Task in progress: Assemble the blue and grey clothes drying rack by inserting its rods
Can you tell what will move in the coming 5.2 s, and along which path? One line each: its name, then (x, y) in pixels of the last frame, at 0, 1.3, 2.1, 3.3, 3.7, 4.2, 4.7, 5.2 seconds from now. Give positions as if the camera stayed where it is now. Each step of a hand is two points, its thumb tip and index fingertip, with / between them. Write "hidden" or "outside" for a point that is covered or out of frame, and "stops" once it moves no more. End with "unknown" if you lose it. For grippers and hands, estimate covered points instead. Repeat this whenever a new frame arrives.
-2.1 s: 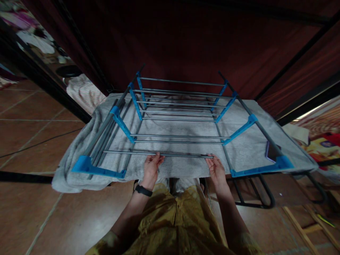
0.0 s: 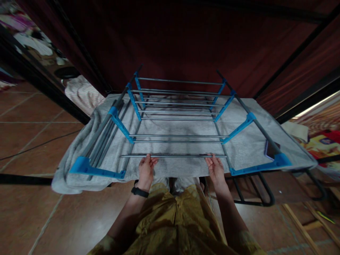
grey metal rod: (174, 156) (181, 156) (184, 156) (190, 157) stops
left hand: (149, 154)/(150, 158) (146, 154)/(145, 159) (141, 157)/(135, 155) (149, 156)/(145, 157) (146, 156)/(145, 157) (146, 157)/(146, 158) (147, 157)/(145, 161) (147, 156)/(145, 162)

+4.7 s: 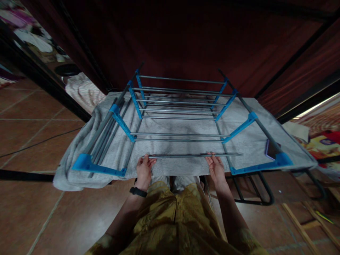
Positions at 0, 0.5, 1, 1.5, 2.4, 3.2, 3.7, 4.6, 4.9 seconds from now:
left hand: (148, 155)/(146, 159) (148, 155)/(146, 160) (149, 154)/(146, 160) (149, 155)/(146, 160) (150, 155)/(148, 157) (151, 157)/(150, 156) (153, 157)/(150, 157) (159, 161)/(157, 160) (161, 163)/(158, 160)

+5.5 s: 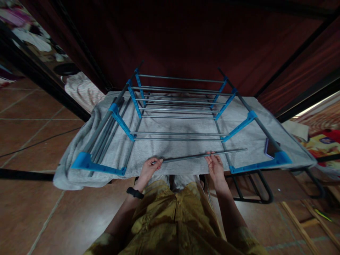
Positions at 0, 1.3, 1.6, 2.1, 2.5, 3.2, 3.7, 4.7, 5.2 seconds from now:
grey metal rod: (198, 156) (200, 155) (200, 155) (200, 155) (198, 154) (194, 153) (190, 153) (172, 151) (167, 153)
left hand: (164, 160)/(160, 166) (166, 163)/(164, 165) (166, 165)/(165, 164) (166, 163)/(164, 166) (163, 162)/(161, 163) (159, 158)/(159, 157) (163, 156)/(164, 154) (155, 152)/(156, 148) (164, 155)/(164, 151)

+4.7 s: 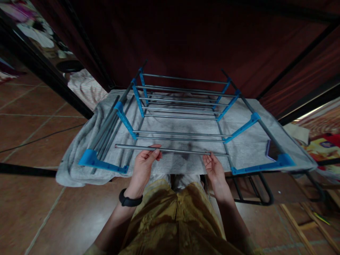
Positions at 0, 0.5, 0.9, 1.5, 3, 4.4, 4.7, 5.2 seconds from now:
grey metal rod: (175, 151) (170, 152) (160, 149) (153, 147) (127, 140) (123, 137) (123, 129) (129, 117)
left hand: (159, 151)/(160, 147) (168, 154)/(168, 150) (158, 149)/(158, 146) (150, 146)/(150, 143) (166, 152)/(166, 148) (174, 158)/(172, 155) (175, 159)/(172, 155) (178, 163)/(176, 159)
right hand: (211, 154)/(212, 155) (209, 155)/(210, 156) (213, 157)/(214, 158) (213, 158)/(215, 159) (203, 156)/(200, 164) (192, 166)/(192, 165) (188, 169)/(187, 168) (183, 171)/(181, 175)

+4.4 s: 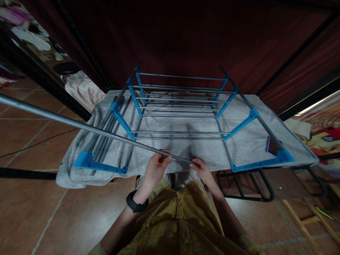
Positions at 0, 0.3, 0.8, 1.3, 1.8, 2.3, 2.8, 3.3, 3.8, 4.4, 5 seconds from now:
grey metal rod: (120, 138) (120, 130) (125, 117) (131, 108) (147, 102) (140, 101) (147, 99) (146, 100) (150, 98) (137, 101) (162, 96)
left hand: (172, 157)/(170, 154) (173, 158)/(170, 154) (176, 162)/(174, 158) (178, 164)/(176, 159) (178, 164)/(176, 161) (175, 159)/(173, 153) (175, 160)/(174, 154) (174, 159)/(174, 154) (174, 158)/(173, 152) (173, 156)/(171, 151) (170, 155)/(171, 148)
right hand: (191, 165)/(191, 163) (187, 167)/(187, 167) (182, 170)/(180, 174) (179, 173)/(177, 171) (178, 174)/(176, 176) (179, 174)/(175, 176) (177, 174)/(173, 176) (176, 176)/(174, 176) (177, 175)/(173, 177) (179, 176)/(176, 176) (183, 172)/(180, 169)

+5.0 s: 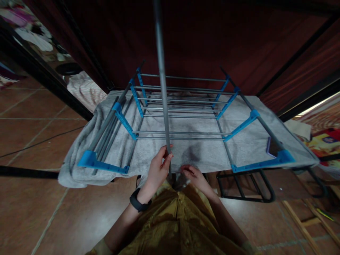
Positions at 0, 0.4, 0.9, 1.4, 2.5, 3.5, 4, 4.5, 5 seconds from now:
grey metal rod: (164, 97) (206, 95) (215, 126) (207, 138) (181, 155) stops
left hand: (172, 155)/(172, 148) (169, 155)/(172, 151) (167, 157)/(170, 152) (162, 157)/(167, 153) (162, 161)/(167, 156) (160, 161)/(166, 157) (161, 161)/(166, 157) (161, 161)/(166, 157) (155, 160)/(158, 157)
right hand: (184, 172)/(181, 170) (195, 159)/(191, 158) (208, 147)/(204, 144) (213, 145)/(211, 141) (216, 151)/(216, 151) (216, 152)/(217, 155) stops

